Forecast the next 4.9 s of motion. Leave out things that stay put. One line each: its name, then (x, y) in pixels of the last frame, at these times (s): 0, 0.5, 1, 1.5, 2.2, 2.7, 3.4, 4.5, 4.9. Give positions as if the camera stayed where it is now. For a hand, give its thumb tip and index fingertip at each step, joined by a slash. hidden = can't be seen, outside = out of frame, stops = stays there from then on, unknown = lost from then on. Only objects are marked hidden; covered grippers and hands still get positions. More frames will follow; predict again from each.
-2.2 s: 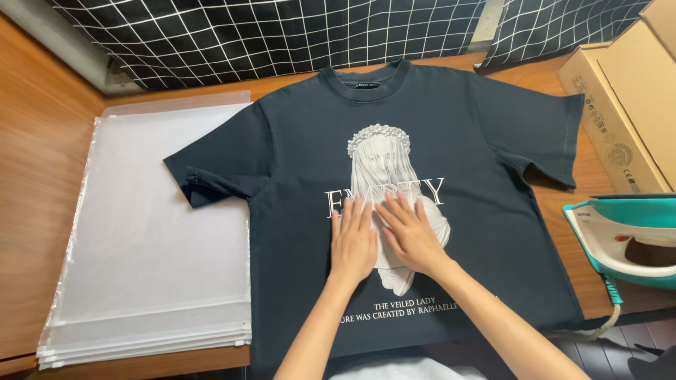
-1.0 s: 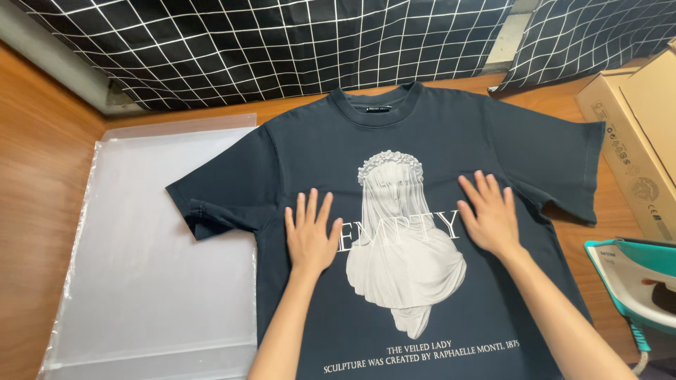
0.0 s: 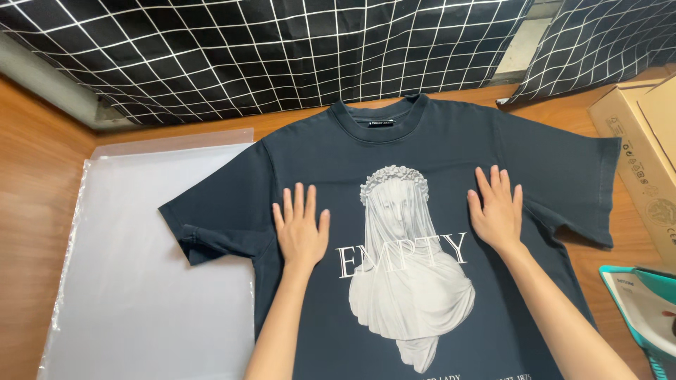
dark printed T-shirt: (404, 258) (404, 258) (404, 258) (404, 258) (404, 258) (404, 258) (404, 259) outside outside
left hand: (326, 212)/(313, 188) (394, 202)/(390, 176) (332, 173)/(311, 152) (320, 227)/(308, 201) (377, 165)/(372, 140) (325, 140)/(319, 121) (309, 130)/(308, 126) unknown
right hand: (470, 192)/(477, 172) (402, 198)/(392, 175) (453, 156)/(463, 138) (482, 211)/(482, 187) (398, 153)/(397, 132) (433, 126)/(430, 106) (459, 114)/(468, 116) unknown

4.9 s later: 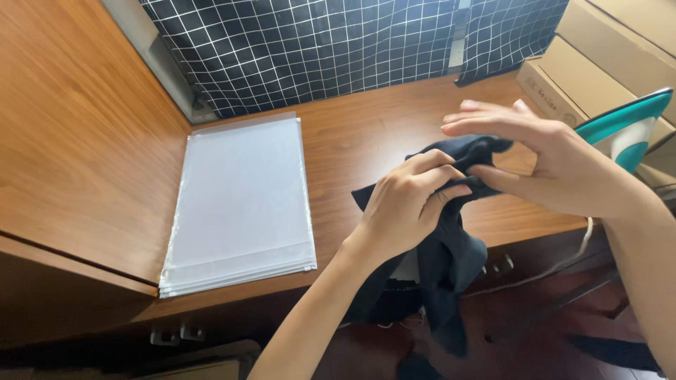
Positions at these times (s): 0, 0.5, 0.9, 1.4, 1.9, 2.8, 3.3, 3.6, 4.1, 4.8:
dark printed T-shirt: (435, 248) (419, 266) (376, 272) (395, 259) (400, 265) (423, 278) (415, 283) (386, 286) (400, 258) (393, 230)
left hand: (463, 185)/(460, 181) (411, 185)/(406, 187) (302, 196)/(304, 201) (327, 229)/(325, 233) (276, 263)/(272, 265) (307, 276)/(297, 282) (248, 282)/(252, 277) (245, 272)/(241, 268) (270, 220)/(266, 218) (288, 153)/(280, 157)
right hand: (473, 169)/(446, 131) (466, 185)/(446, 181) (499, 195)/(486, 192) (508, 184)/(506, 199) (494, 175)/(497, 175) (518, 188)/(520, 186) (495, 203)/(499, 198) (528, 208)/(533, 203) (534, 167)/(540, 162) (463, 126)/(469, 124)

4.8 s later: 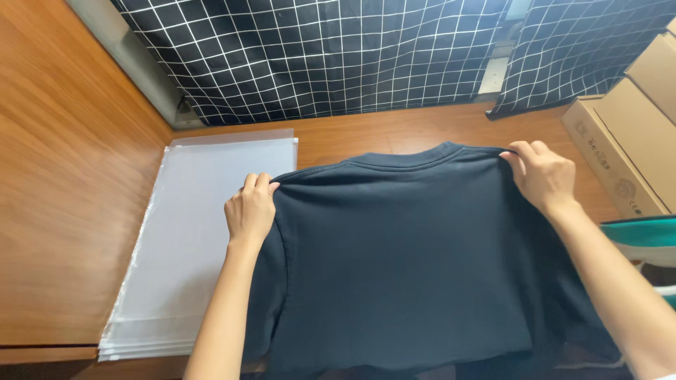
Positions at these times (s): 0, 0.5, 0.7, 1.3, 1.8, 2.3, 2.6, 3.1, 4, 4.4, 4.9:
dark printed T-shirt: (407, 290) (403, 271) (404, 262) (399, 241) (393, 219) (388, 205) (389, 210) (389, 211) (393, 205) (393, 214) (393, 214)
left hand: (275, 184)/(265, 190) (316, 196)/(312, 181) (349, 191)/(335, 177) (344, 173)/(331, 159) (338, 152)/(324, 139) (334, 138)/(322, 126) (327, 141)/(323, 131) (249, 189)/(232, 206) (222, 161)/(225, 165) (259, 184)/(243, 176) (282, 186)/(270, 172)
right hand: (506, 152)/(513, 149) (453, 169)/(453, 156) (429, 177)/(431, 161) (419, 160)/(423, 144) (409, 138)/(412, 124) (403, 125)/(406, 111) (421, 109)/(422, 102) (512, 142)/(528, 154) (525, 130)/(530, 122) (501, 144)/(504, 134) (483, 156)/(488, 144)

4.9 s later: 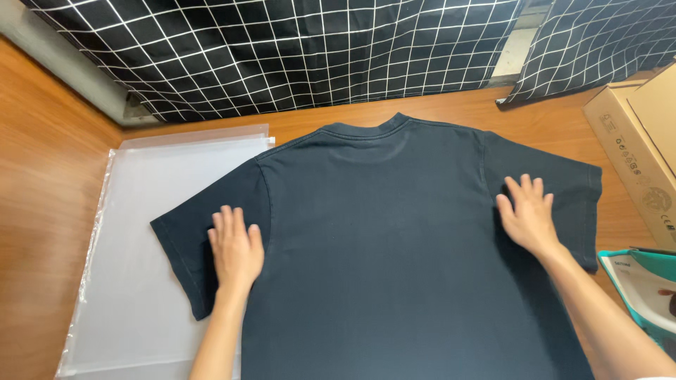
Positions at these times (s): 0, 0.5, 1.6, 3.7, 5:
dark printed T-shirt: (389, 264) (389, 264) (398, 254) (403, 251) (403, 251)
teal and white iron: (646, 290) (646, 290) (646, 290) hidden (280, 264)
left hand: (253, 229)/(238, 210) (347, 242)/(335, 217) (273, 266)/(263, 277) (324, 260)/(319, 240) (263, 199)/(261, 178)
right hand: (501, 198)/(507, 180) (452, 216)/(455, 192) (530, 221)/(546, 224) unknown

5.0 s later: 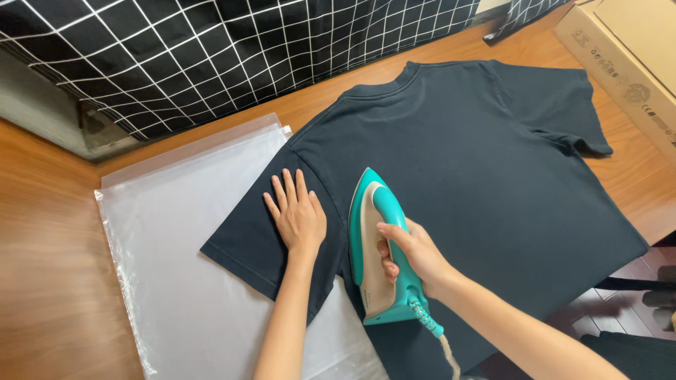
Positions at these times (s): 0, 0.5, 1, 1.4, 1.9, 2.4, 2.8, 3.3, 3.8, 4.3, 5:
teal and white iron: (384, 251) (367, 187) (387, 263) (393, 223) (363, 174) (377, 235) (389, 242) (361, 176) (379, 220) (365, 170) (369, 171)
right hand: (376, 227)/(378, 234) (352, 160)/(364, 175) (377, 238)/(379, 246) (386, 211)/(390, 218) (355, 158)/(363, 164) (371, 202)/(377, 214) (380, 224)/(392, 241) (351, 149)/(360, 161) (366, 188)/(374, 206) (350, 131)/(354, 144) (356, 132)/(358, 144)

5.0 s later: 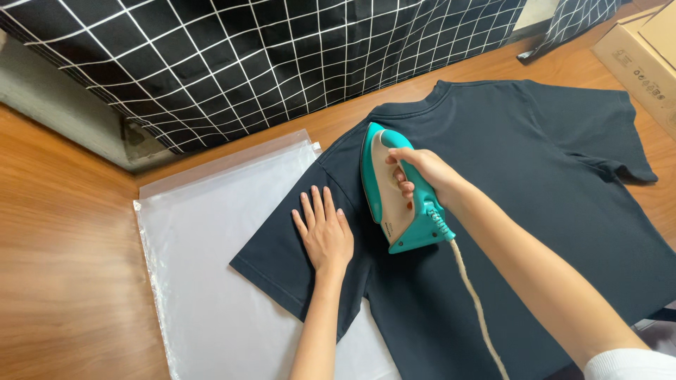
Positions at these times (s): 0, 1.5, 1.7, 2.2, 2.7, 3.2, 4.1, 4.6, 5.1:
teal and white iron: (399, 192) (403, 206) (399, 198) (405, 200) (421, 216) (420, 298) (510, 253) (495, 218) (531, 195)
left hand: (338, 213)/(326, 190) (338, 213)/(326, 191) (338, 212)/(326, 190) (337, 213)/(325, 191) (338, 214)/(326, 192) (341, 213)/(329, 191) (403, 213)/(389, 187) (415, 221)/(401, 201) (420, 219)/(399, 198)
right hand: (390, 153)/(389, 165) (388, 173)/(402, 190) (388, 159)/(388, 171) (394, 173)/(400, 184) (415, 178)/(412, 189) (407, 273)/(408, 285) (507, 224)/(500, 229) (480, 194)/(478, 202) (524, 177)/(520, 185)

